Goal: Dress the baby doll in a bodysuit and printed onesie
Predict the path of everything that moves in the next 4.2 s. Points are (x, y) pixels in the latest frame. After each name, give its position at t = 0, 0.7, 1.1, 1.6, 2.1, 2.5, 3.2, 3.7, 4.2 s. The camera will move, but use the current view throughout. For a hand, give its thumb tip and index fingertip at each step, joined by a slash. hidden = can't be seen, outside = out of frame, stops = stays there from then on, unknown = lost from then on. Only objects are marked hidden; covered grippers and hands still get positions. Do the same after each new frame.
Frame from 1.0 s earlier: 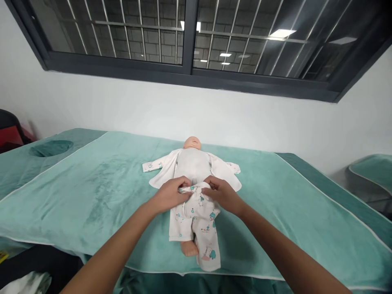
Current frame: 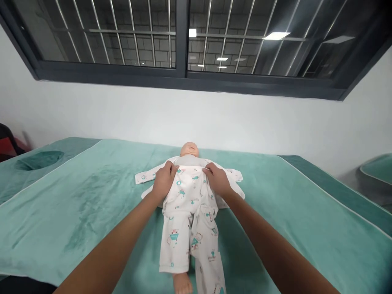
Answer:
white printed baby pants: (191, 214) (190, 206) (189, 204) (190, 203) (189, 204) (189, 206) (188, 206) (190, 205) (188, 198)
left hand: (177, 166)/(173, 171) (176, 179)/(176, 180) (172, 186)/(176, 182) (173, 182)/(177, 180) (176, 178)/(172, 177) (171, 174)/(173, 172) (176, 174)/(174, 177) (173, 159)/(171, 163) (179, 160)/(178, 162)
right hand: (204, 169)/(205, 172) (207, 176)/(211, 182) (209, 185)/(208, 184) unknown

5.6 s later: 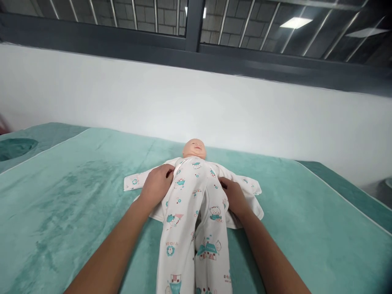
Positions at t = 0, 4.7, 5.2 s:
baby doll: (195, 195) (196, 188) (195, 186)
left hand: (171, 172)/(176, 174) (186, 177)/(187, 173) (185, 174)/(184, 174)

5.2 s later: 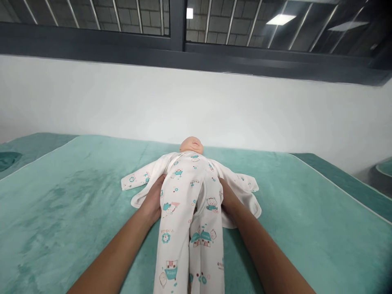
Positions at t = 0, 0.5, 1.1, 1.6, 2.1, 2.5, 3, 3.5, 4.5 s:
white printed baby pants: (190, 217) (191, 219) (190, 221) (187, 232) (187, 232) (184, 242) (186, 236) (190, 251) (190, 235)
left hand: (178, 177)/(177, 177) (178, 178)/(179, 178) (167, 174)/(171, 178) (147, 261)/(154, 254) outside outside outside outside (166, 173)/(167, 177)

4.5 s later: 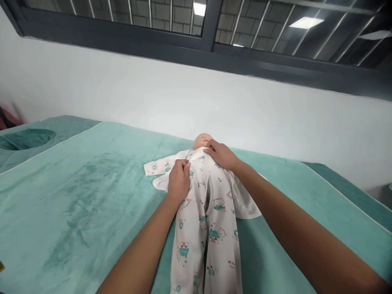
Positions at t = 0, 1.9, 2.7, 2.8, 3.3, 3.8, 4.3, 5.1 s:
left hand: (188, 163)/(188, 167) (189, 176)/(191, 170) (163, 183)/(165, 184) (160, 183)/(161, 182) (154, 192)/(159, 190) (168, 186)/(163, 181) (167, 182)/(165, 177) (165, 184)/(162, 177)
right hand: (206, 149)/(209, 151) (210, 215)/(201, 203) (220, 224)/(214, 204) (220, 227)/(212, 212) (229, 239)/(215, 235) (264, 202)/(265, 201) (249, 194)/(254, 194) (227, 194)/(225, 202)

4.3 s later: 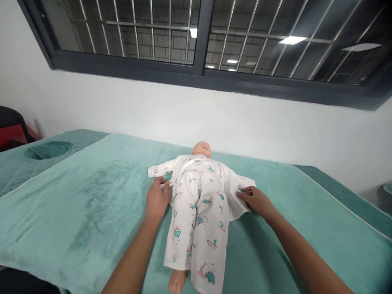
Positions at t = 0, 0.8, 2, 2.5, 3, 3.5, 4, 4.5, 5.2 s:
left hand: (167, 182)/(165, 179) (165, 183)/(163, 178) (163, 179)/(166, 178) (192, 191)/(199, 188) (181, 196)/(184, 187) (182, 203)/(189, 204) (196, 155)/(199, 156) (199, 151)/(200, 154) (203, 154)/(203, 152)
right hand: (238, 193)/(243, 193) (212, 186)/(211, 193) (189, 158)/(189, 156) (197, 156)/(192, 156) (206, 156)/(207, 154) (210, 151)/(211, 152) (209, 156)/(211, 162) (209, 152)/(208, 157) (206, 154)/(204, 155)

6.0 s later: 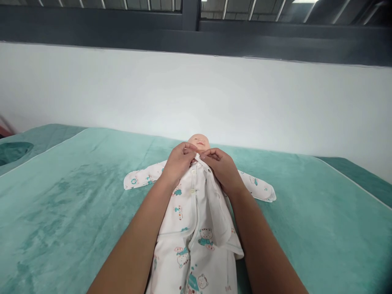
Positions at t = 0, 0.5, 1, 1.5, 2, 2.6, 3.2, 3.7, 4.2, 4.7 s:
left hand: (195, 157)/(198, 150) (196, 159)/(198, 152) (198, 158)/(199, 153) (191, 161)/(196, 159) (188, 168)/(200, 157) (187, 166)/(198, 157) (184, 167)/(198, 167) (192, 171)/(198, 171) (194, 168)/(194, 171) (198, 172)/(199, 175)
right hand: (203, 157)/(202, 157) (200, 160)/(202, 157) (202, 161)/(201, 155) (204, 160)/(202, 157) (204, 164)/(198, 163) (201, 163)/(194, 164) (204, 162)/(202, 157) (206, 161)/(213, 173) (203, 172)/(205, 178) (201, 174)/(201, 174)

